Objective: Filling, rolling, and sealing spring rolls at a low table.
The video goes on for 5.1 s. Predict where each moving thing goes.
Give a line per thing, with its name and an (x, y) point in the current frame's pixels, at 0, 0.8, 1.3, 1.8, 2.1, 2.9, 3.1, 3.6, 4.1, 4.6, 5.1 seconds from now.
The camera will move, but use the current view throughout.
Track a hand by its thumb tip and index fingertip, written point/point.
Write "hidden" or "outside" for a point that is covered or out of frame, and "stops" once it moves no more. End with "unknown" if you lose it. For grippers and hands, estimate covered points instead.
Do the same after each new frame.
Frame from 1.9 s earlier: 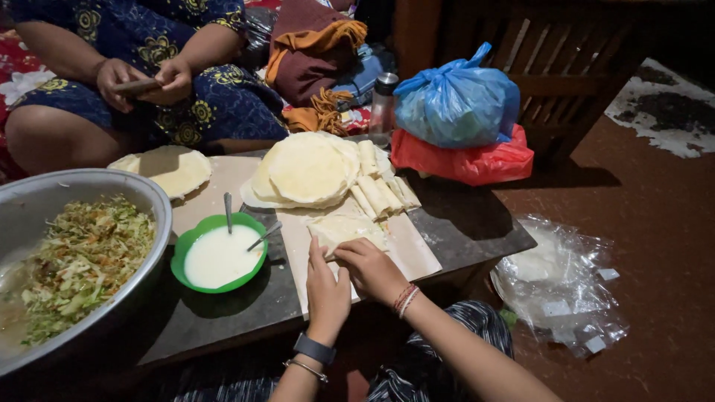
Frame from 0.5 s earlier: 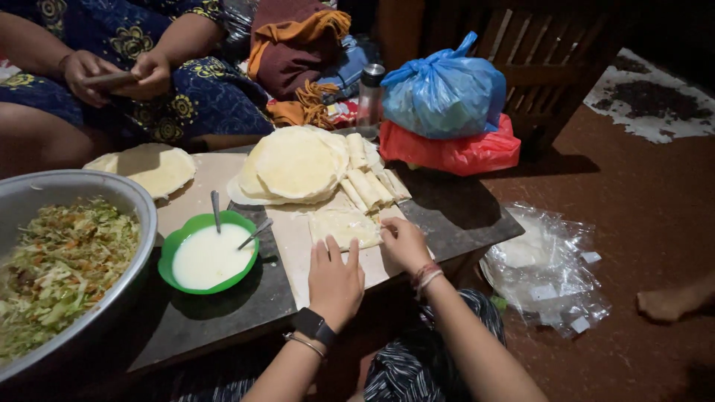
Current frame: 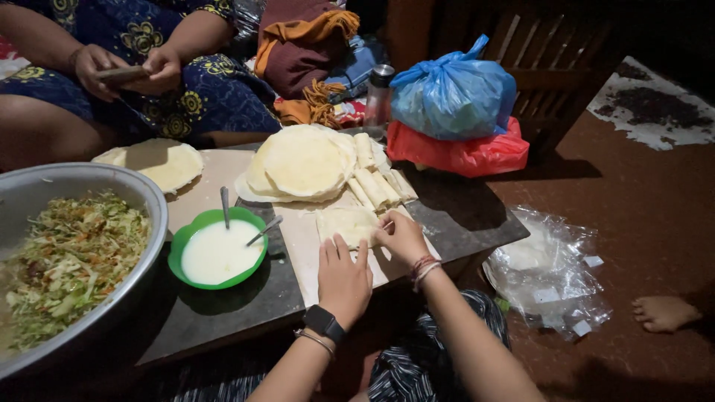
left hand: (365, 267)/(361, 237) (364, 270)/(351, 238) (348, 259)/(347, 245) (345, 252)/(345, 245) (346, 249)/(346, 240) (347, 255)/(347, 248) stops
right hand: (374, 234)/(383, 229) (363, 246)/(357, 234) (359, 252)/(354, 238) (357, 256)/(355, 240) (359, 255)/(355, 239) (364, 257)/(360, 244) stops

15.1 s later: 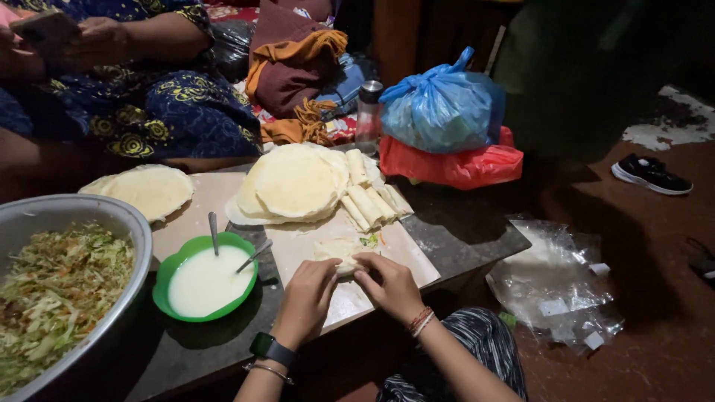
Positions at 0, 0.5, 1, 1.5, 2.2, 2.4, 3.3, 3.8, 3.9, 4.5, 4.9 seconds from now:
spring roll wrapper with vegetable filling: (344, 259) (343, 260) (344, 258) (345, 259) (343, 258) (343, 259) (343, 254) (342, 251) (342, 253) (337, 253) (330, 248)
left hand: (336, 277)/(339, 262) (333, 275)/(335, 265) (334, 269)/(336, 257) (334, 265)/(336, 255) (333, 265)/(333, 258) (334, 266)/(332, 262) (329, 268)/(330, 255) (326, 254)/(325, 250) (324, 256)/(324, 250) (326, 255)/(323, 254) (325, 255)/(323, 243)
right hand: (356, 274)/(357, 257) (356, 269)/(358, 261) (359, 260)/(359, 252) (356, 257)/(359, 250) (353, 257)/(357, 244) (353, 258)/(357, 252) (359, 261)/(358, 249) (355, 251)/(357, 244) (355, 249)/(357, 243) (349, 253)/(348, 246) (339, 257)/(341, 247)

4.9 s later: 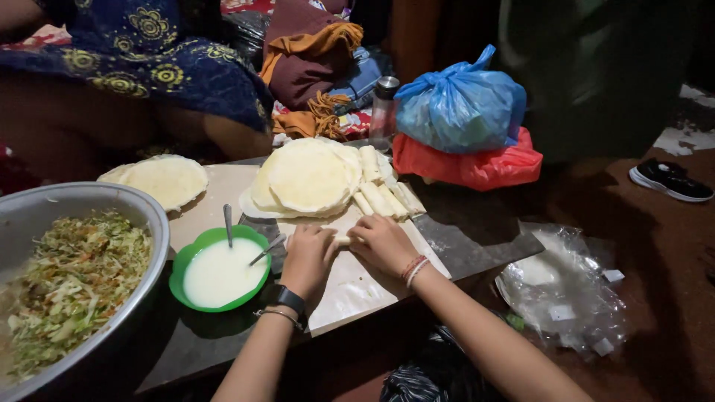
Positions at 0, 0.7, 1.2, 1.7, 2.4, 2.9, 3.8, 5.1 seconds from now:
spring roll wrapper with vegetable filling: (342, 240) (348, 235) (368, 238) (374, 246) (353, 234) stops
left hand: (337, 247)/(336, 235) (349, 251)/(343, 236) (349, 241)/(360, 237) (362, 247)/(359, 244) (347, 234)/(338, 229) (346, 238)/(338, 232) (347, 241)/(339, 235) (350, 238)/(344, 230)
right hand: (351, 250)/(353, 240) (354, 239)/(359, 243) (371, 246)/(373, 233) (384, 243)/(374, 234) (419, 202)/(424, 203) (411, 197)/(420, 201) (400, 201)/(404, 197) (395, 197)/(400, 191)

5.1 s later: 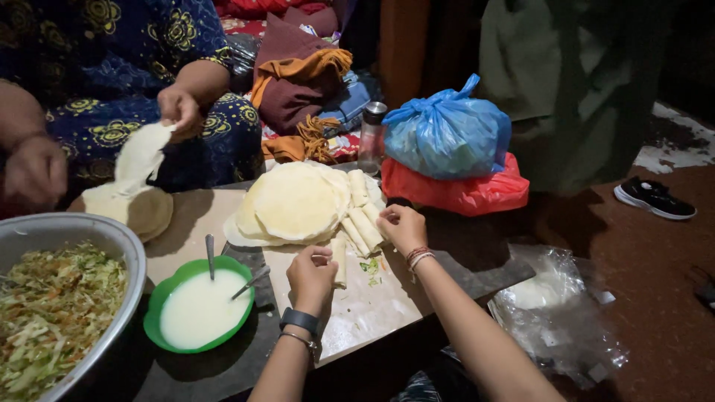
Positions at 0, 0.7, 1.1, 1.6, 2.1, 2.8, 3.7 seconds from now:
spring roll wrapper with vegetable filling: (337, 260) (348, 242) (343, 244) (344, 240) (339, 248) stops
thin round pale wrapper: (296, 201) (296, 201) (296, 201) (296, 201) (296, 201) (291, 204) (315, 286)
left hand: (334, 263)/(327, 254) (346, 244)/(342, 234) (337, 247)/(334, 239) (337, 241)/(338, 237) (314, 251)/(314, 240) (317, 278)/(317, 265) (298, 297)/(280, 286)
right hand: (379, 220)/(384, 213) (384, 220)/(385, 215) (387, 221)/(387, 216) (388, 224)/(390, 212) (333, 223)/(329, 213) (328, 220)/(322, 215) (343, 284)/(339, 277)

